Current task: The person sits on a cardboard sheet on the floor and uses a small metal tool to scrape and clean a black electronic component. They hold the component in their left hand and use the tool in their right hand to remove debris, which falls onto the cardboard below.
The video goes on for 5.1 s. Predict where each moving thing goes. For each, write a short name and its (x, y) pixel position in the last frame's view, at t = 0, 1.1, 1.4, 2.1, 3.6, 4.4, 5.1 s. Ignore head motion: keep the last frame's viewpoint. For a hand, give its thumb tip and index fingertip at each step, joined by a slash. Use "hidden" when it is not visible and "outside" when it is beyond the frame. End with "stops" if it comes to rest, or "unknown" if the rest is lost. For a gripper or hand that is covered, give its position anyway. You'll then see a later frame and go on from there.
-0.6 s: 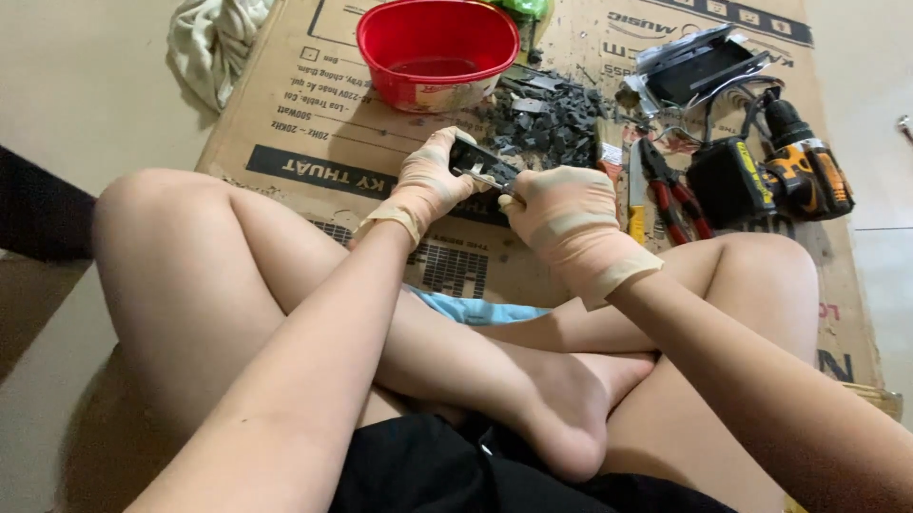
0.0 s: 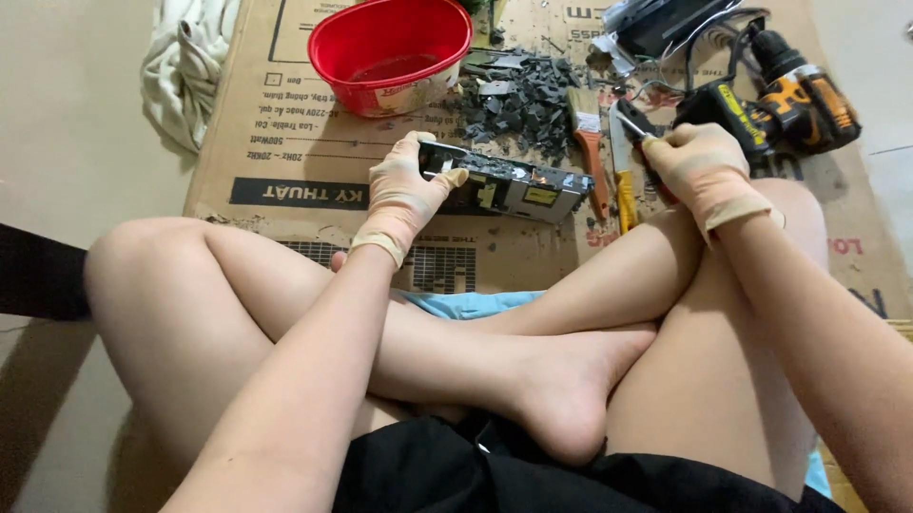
small screwdriver with amber handle: (646, 138) hidden hidden (630, 148) stops
knife with yellow handle: (622, 167) (633, 135) (616, 135) (517, 189) (494, 186) stops
left hand: (458, 179)/(429, 143) (470, 189)/(438, 160) (472, 185)/(441, 150) (461, 169)/(434, 147) (462, 178)/(441, 158) stops
right hand: (650, 144)/(664, 158) (630, 159)/(632, 162) (620, 132)/(604, 144) (517, 201)/(519, 218) (498, 202)/(495, 220) (498, 203)/(494, 219) (488, 194)/(496, 206)

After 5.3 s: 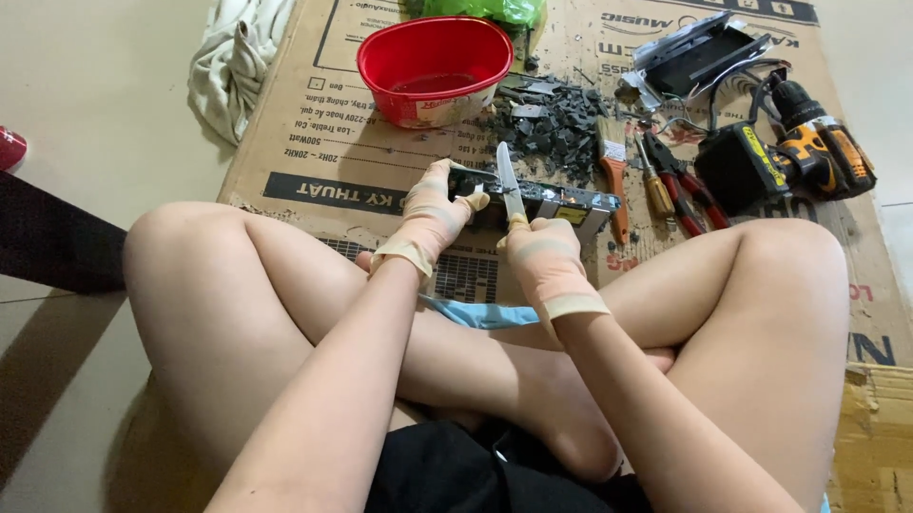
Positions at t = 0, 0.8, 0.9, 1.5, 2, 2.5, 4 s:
knife with yellow handle: (515, 209) (513, 186) (513, 185) (512, 192) (551, 203) (533, 211) (521, 220)
right hand: (518, 219)/(524, 230) (511, 204)/(515, 219) (514, 205)/(514, 224) (518, 216)/(536, 220) (551, 227)/(552, 227) (531, 228)/(531, 248) (522, 229)/(511, 254)

